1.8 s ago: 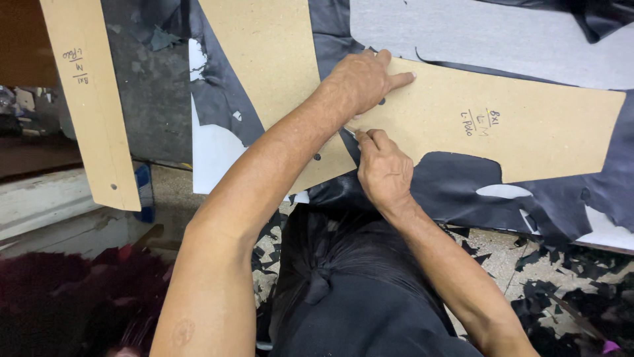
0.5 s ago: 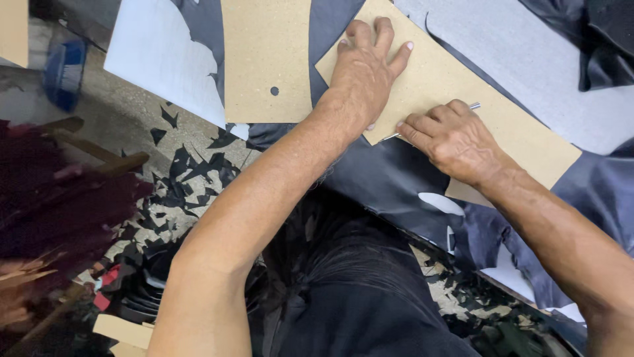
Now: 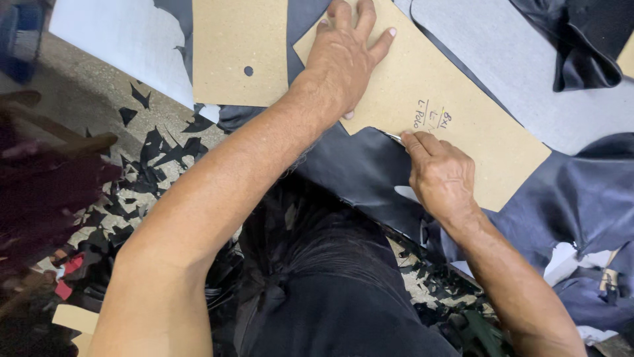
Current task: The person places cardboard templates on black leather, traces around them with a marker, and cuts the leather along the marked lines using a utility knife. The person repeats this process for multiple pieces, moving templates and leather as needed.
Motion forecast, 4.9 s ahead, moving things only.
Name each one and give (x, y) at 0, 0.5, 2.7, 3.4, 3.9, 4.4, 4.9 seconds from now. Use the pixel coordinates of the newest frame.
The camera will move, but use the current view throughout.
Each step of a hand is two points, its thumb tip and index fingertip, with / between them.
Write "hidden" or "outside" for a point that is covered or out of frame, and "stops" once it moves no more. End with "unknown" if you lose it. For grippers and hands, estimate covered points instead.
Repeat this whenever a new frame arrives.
silver utility knife: (398, 139) (431, 174) hidden (286, 210) (484, 177) (496, 165) (457, 152)
notched cardboard template with writing: (426, 109) (426, 109) (297, 180) outside hidden hidden hidden
black leather panel: hidden hidden hidden hidden (421, 100) (408, 92) (405, 90)
left hand: (342, 113)/(389, 29) (339, 110)/(388, 28) (210, 130)/(203, 89) (176, 330)/(178, 327) (192, 208)/(185, 190) (317, 106)/(324, 83) (332, 60)/(348, 25)
right hand: (416, 154)/(404, 135) (440, 191)/(439, 176) (402, 172)/(410, 162) (283, 210)/(277, 202) (475, 169)/(488, 170) (475, 166)/(485, 174) (459, 148)/(464, 152)

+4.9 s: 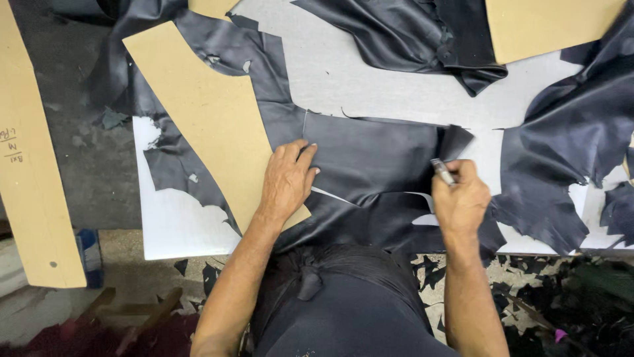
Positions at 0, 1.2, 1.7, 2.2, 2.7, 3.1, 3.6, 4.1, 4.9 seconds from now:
silver utility knife: (444, 174) (376, 141) (415, 201) (371, 247) (418, 152) (405, 89) (485, 141) (432, 145) (326, 189)
black leather panel: (376, 154) (320, 144) (361, 132) (358, 125) (351, 148) (360, 115) (397, 158) (381, 155) (380, 153)
ragged black leather hide: (337, 223) (337, 223) (337, 223) (273, 122) (278, 96) stops
left hand: (316, 170)/(314, 145) (387, 248)/(408, 225) (369, 193)/(381, 178) (377, 190)/(388, 158) (377, 210)/(373, 167) (332, 178)/(327, 146) (313, 177)/(315, 148) (301, 155)/(308, 138) (306, 151)/(309, 137)
right hand: (443, 170)/(449, 171) (367, 131)/(375, 130) (400, 197)/(408, 187) (367, 250)/(373, 250) (403, 150)/(405, 166) (408, 84)/(407, 73) (453, 149)/(458, 147) (422, 152)/(440, 137) (322, 172)/(326, 163)

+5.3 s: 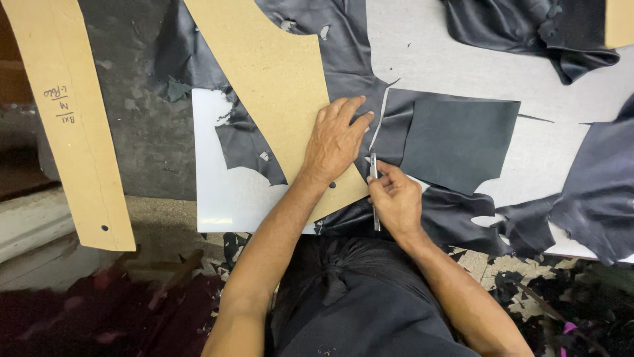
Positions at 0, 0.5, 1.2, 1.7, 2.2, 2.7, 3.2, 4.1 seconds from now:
silver utility knife: (374, 188) (366, 190) (513, 131) outside outside (494, 243) (588, 209) hidden
plain curved cardboard template: (275, 84) (275, 84) (275, 84) (275, 84) (275, 84) (263, 78) (150, 96) (150, 96)
black leather panel: (451, 139) (451, 139) (440, 144) outside outside stops
ragged black leather hide: (347, 64) (347, 64) (347, 64) (347, 64) (347, 64) (347, 64) (291, 105) (295, 161)
left hand: (366, 129)/(370, 114) (364, 131)/(369, 115) (359, 131)/(367, 113) (363, 142)/(370, 123) (360, 146)/(367, 129) (326, 146)/(330, 114) (276, 161)/(248, 169) (289, 251)/(280, 243)
right hand: (371, 180)/(374, 165) (364, 182)/(371, 169) (498, 131)/(507, 134) outside outside (495, 238)/(501, 228) (573, 207)/(596, 208) (485, 231)/(486, 225)

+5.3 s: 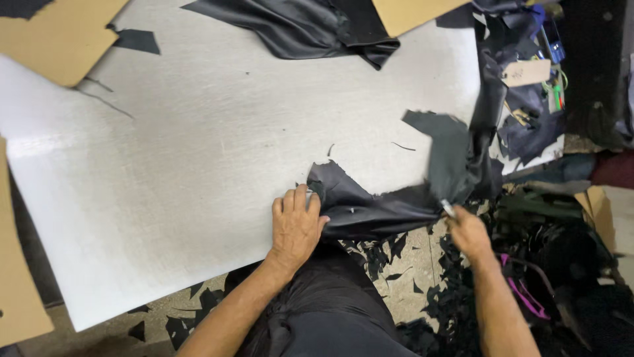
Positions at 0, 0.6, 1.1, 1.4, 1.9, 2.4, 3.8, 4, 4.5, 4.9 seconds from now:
silver utility knife: (449, 209) (461, 252) (444, 100) (434, 140) (473, 109) (430, 144) (433, 149) (439, 153) (455, 140) (451, 138)
ragged black leather hide: (381, 210) (342, 258) (305, 92) (300, 97) (289, 128) (277, 176) (291, 165) (295, 169) (283, 163) (280, 166)
left hand: (328, 220)/(313, 196) (271, 260)/(269, 262) (246, 59)/(220, 40) (198, 217)/(168, 224) (70, 244)/(65, 256) (127, 270)/(116, 279) (291, 191)/(264, 155) (329, 207)/(313, 164) (422, 205)/(426, 164) (387, 202)/(387, 161)
right hand: (438, 216)/(439, 212) (453, 233)/(455, 232) (446, 101)/(442, 93) (414, 147)/(429, 147) (443, 117)/(445, 112) (421, 148)/(432, 148) (424, 151)/(434, 152) (424, 152)/(434, 145) (431, 139)/(430, 136) (430, 139)/(429, 139)

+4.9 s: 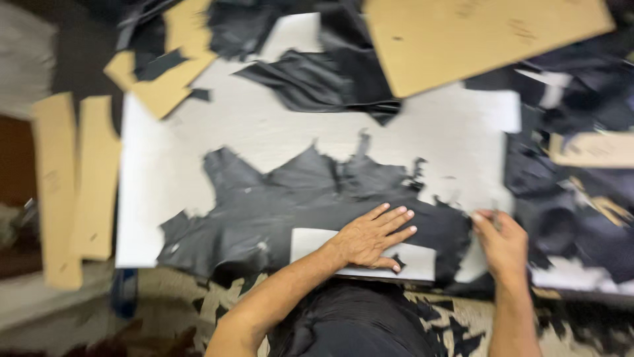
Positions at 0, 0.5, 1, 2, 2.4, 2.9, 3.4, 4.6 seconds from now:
silver utility knife: (494, 216) (462, 189) (431, 164) (617, 227) (490, 140) (482, 111) stops
ragged black leather hide: (302, 203) (307, 196) (307, 210) (404, 195) (385, 196) (380, 198) (363, 204) (366, 211)
left hand: (399, 268)/(411, 224) (235, 218)/(215, 194) (216, 216)/(193, 206) (348, 155)/(341, 136) (228, 211)/(215, 206) (227, 229)/(220, 234) (210, 204)/(202, 201) (320, 154)/(317, 148)
right hand: (474, 212)/(474, 211) (460, 180)/(464, 183) (411, 174)/(441, 154) (582, 244)/(605, 243) (483, 167)/(500, 150) (359, 267)/(348, 257) (351, 281)/(344, 277) (483, 204)/(499, 210)

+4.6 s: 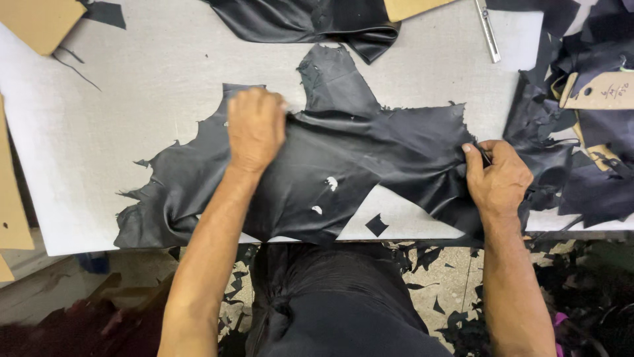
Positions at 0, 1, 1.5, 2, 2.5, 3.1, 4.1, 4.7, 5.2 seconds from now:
plain curved cardboard template: (10, 188) (10, 188) (10, 188) (10, 188) (10, 188) (10, 188) (10, 188) (10, 188) (4, 138)
ragged black leather hide: (342, 159) (337, 156) (328, 153) (350, 141) (337, 144) (325, 150) (325, 142) (320, 150) (320, 150)
left hand: (284, 96)/(278, 88) (339, 170)/(325, 121) (459, 219)/(472, 173) (250, 182)/(237, 142) (167, 206)/(155, 211) (123, 190)/(124, 181) (203, 111)/(194, 109) (60, 192)/(38, 187) outside/(3, 215)
right hand: (469, 146)/(483, 152) (474, 149)/(487, 154) (444, 162)/(452, 147) (373, 146)/(411, 109) (252, 162)/(261, 118) (225, 178)/(247, 128) (215, 232)/(202, 191) (206, 233)/(192, 192) (208, 231)/(197, 186)

